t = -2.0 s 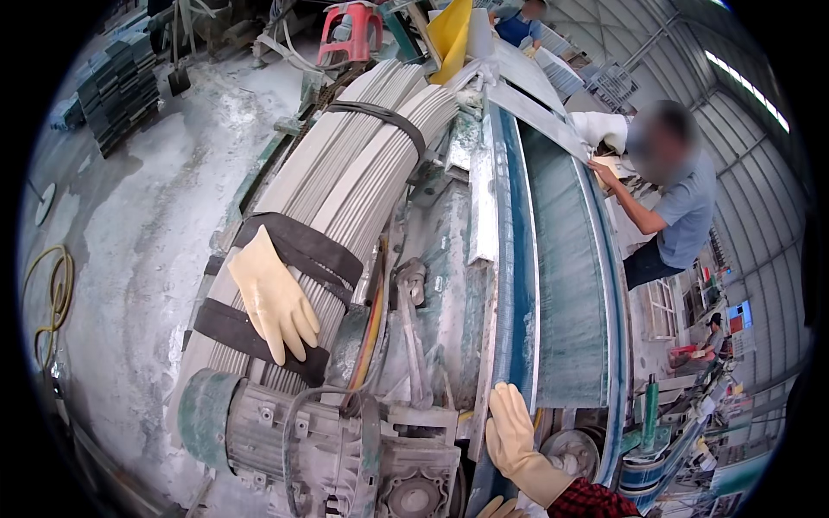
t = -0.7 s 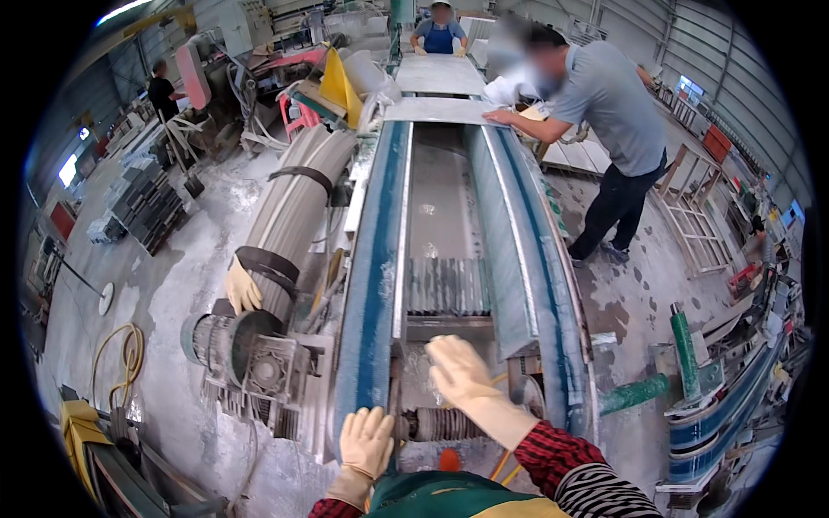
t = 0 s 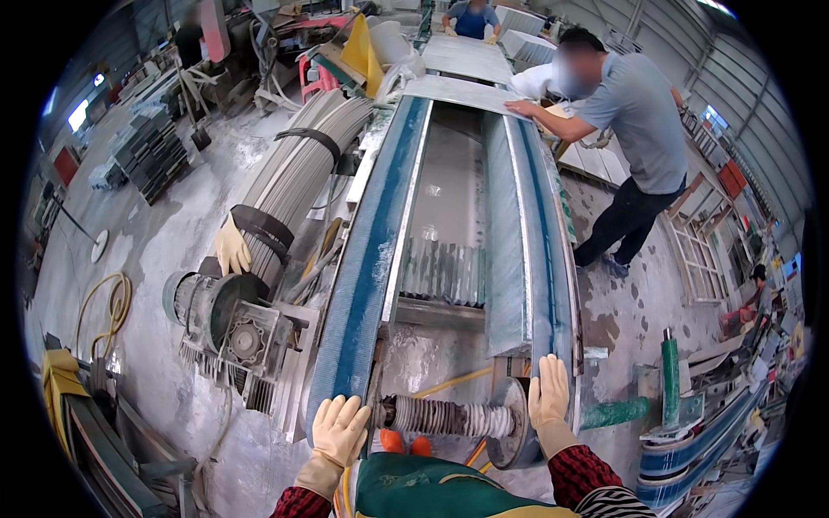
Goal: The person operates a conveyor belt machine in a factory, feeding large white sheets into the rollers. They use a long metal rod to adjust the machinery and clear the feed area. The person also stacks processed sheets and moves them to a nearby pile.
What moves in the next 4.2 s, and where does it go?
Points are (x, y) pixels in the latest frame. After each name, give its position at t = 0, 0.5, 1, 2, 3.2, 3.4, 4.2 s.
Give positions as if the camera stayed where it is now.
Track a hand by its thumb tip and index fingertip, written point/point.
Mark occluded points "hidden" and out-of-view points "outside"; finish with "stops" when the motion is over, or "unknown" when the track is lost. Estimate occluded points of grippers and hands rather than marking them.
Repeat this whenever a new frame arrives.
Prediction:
left hand: (366, 431)/(366, 408) (366, 432)/(368, 411) (363, 429)/(367, 411) (360, 384)/(365, 361) (359, 390)/(363, 368) stops
right hand: (536, 381)/(545, 361) (540, 382)/(547, 362) (541, 385)/(546, 365) (540, 359)/(545, 341) (542, 362)/(546, 346) stops

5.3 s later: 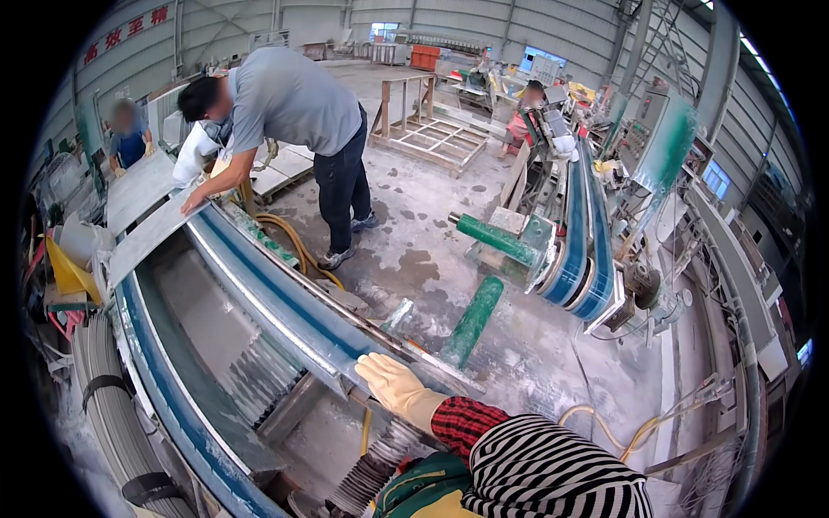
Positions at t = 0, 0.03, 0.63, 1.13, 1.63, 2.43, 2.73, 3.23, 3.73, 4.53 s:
right hand: (372, 381)/(361, 369) (372, 382)/(361, 369) (369, 375)/(362, 367) (355, 364)/(345, 353) (364, 364)/(349, 352) (368, 364)/(354, 355) (369, 365)/(354, 354) (372, 367)/(357, 356) (374, 368)/(360, 358) (378, 369)/(364, 359)

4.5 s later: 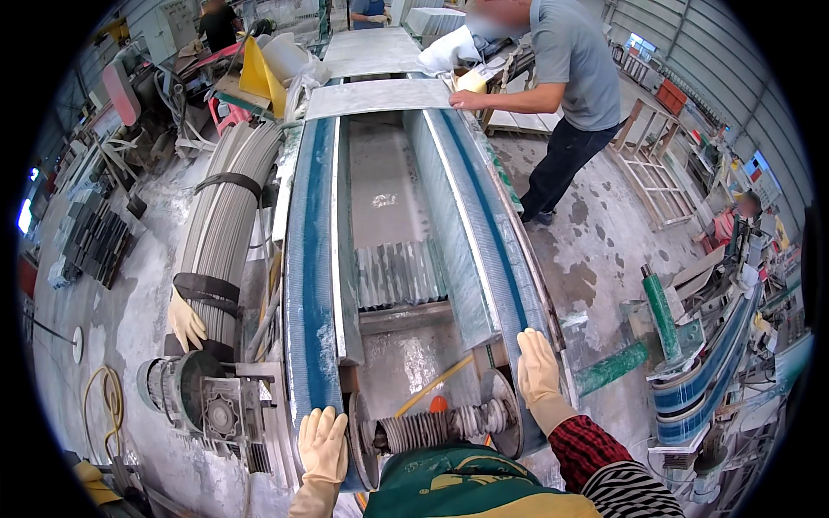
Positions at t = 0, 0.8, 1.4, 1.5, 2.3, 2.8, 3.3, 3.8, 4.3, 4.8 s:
left hand: (343, 434)/(342, 418) (345, 439)/(344, 421) (345, 441)/(345, 425) (346, 441)/(345, 425) (346, 445)/(346, 429) (348, 447)/(346, 432) (349, 450)/(347, 434) (350, 454)/(348, 438) stops
right hand: (526, 354)/(523, 337) (528, 357)/(525, 341) (528, 360)/(526, 343) (529, 361)/(526, 344) (530, 365)/(528, 348) (531, 367)/(529, 350) (531, 369)/(529, 352) (532, 372)/(529, 355) stops

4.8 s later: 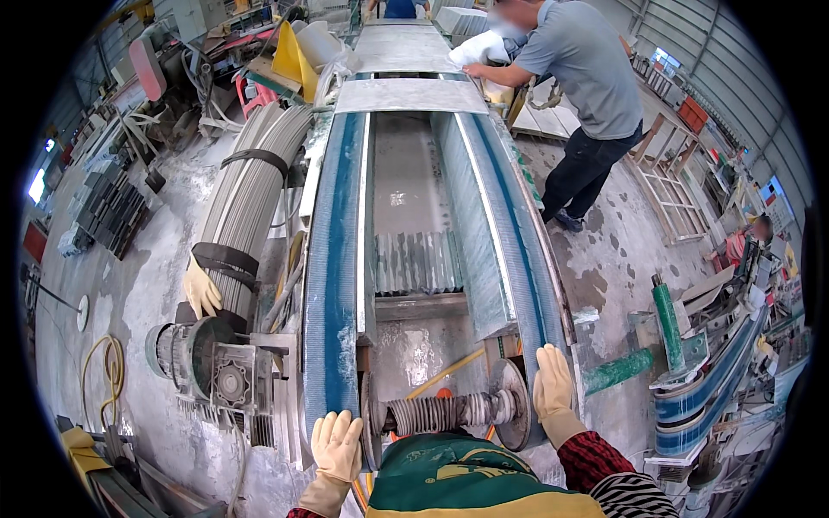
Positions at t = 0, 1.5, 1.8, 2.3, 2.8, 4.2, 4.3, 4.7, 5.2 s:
left hand: (358, 439)/(359, 421) (359, 447)/(359, 429) (360, 447)/(359, 432) (350, 406)/(350, 383) (350, 413)/(348, 390) (349, 422)/(346, 400) stops
right hand: (544, 370)/(542, 351) (545, 378)/(544, 358) (544, 379)/(544, 360) (537, 337)/(539, 317) (541, 340)/(540, 323) (541, 347)/(540, 330) stops

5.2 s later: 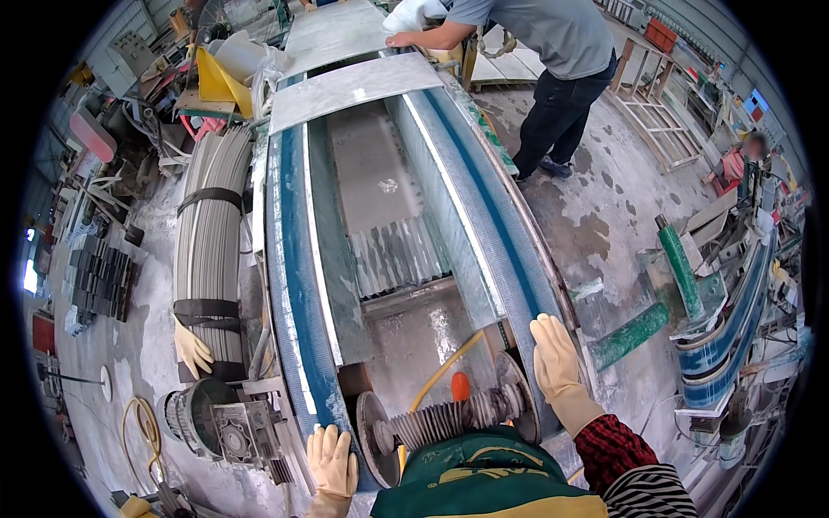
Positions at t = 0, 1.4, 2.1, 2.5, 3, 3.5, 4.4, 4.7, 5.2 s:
left hand: (355, 456)/(346, 436) (358, 462)/(349, 441) (362, 464)/(352, 446) (361, 465)/(353, 447) (364, 466)/(354, 449) (366, 468)/(355, 453) stops

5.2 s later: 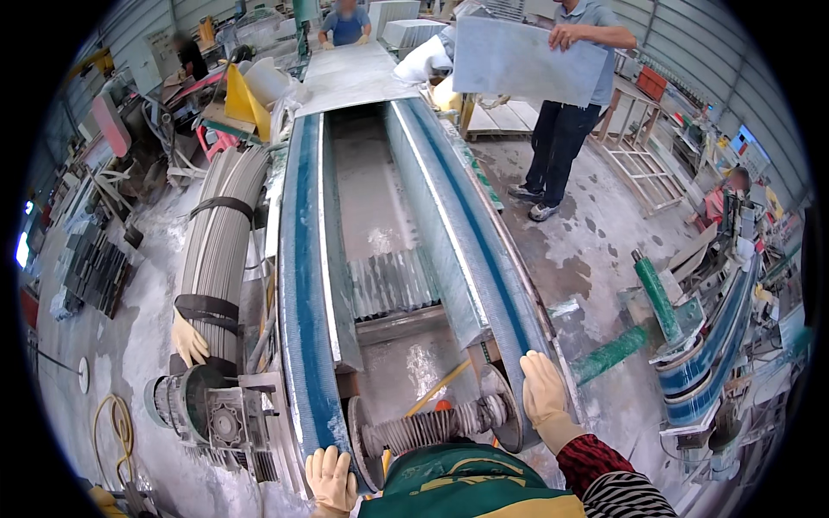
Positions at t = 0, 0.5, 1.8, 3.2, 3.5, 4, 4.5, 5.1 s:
left hand: (355, 475)/(345, 457) (353, 445)/(350, 426) (336, 436)/(313, 415) (341, 437)/(311, 414) (343, 438)/(313, 416) (339, 439)/(312, 419) (370, 466)/(348, 444) (371, 468)/(350, 449)
right hand: (530, 377)/(526, 361) (529, 377)/(526, 364) (516, 390)/(517, 379) (505, 395)/(508, 380) (504, 397)/(506, 378) (507, 400)/(510, 381) (515, 399)/(513, 380) (539, 366)/(538, 350)

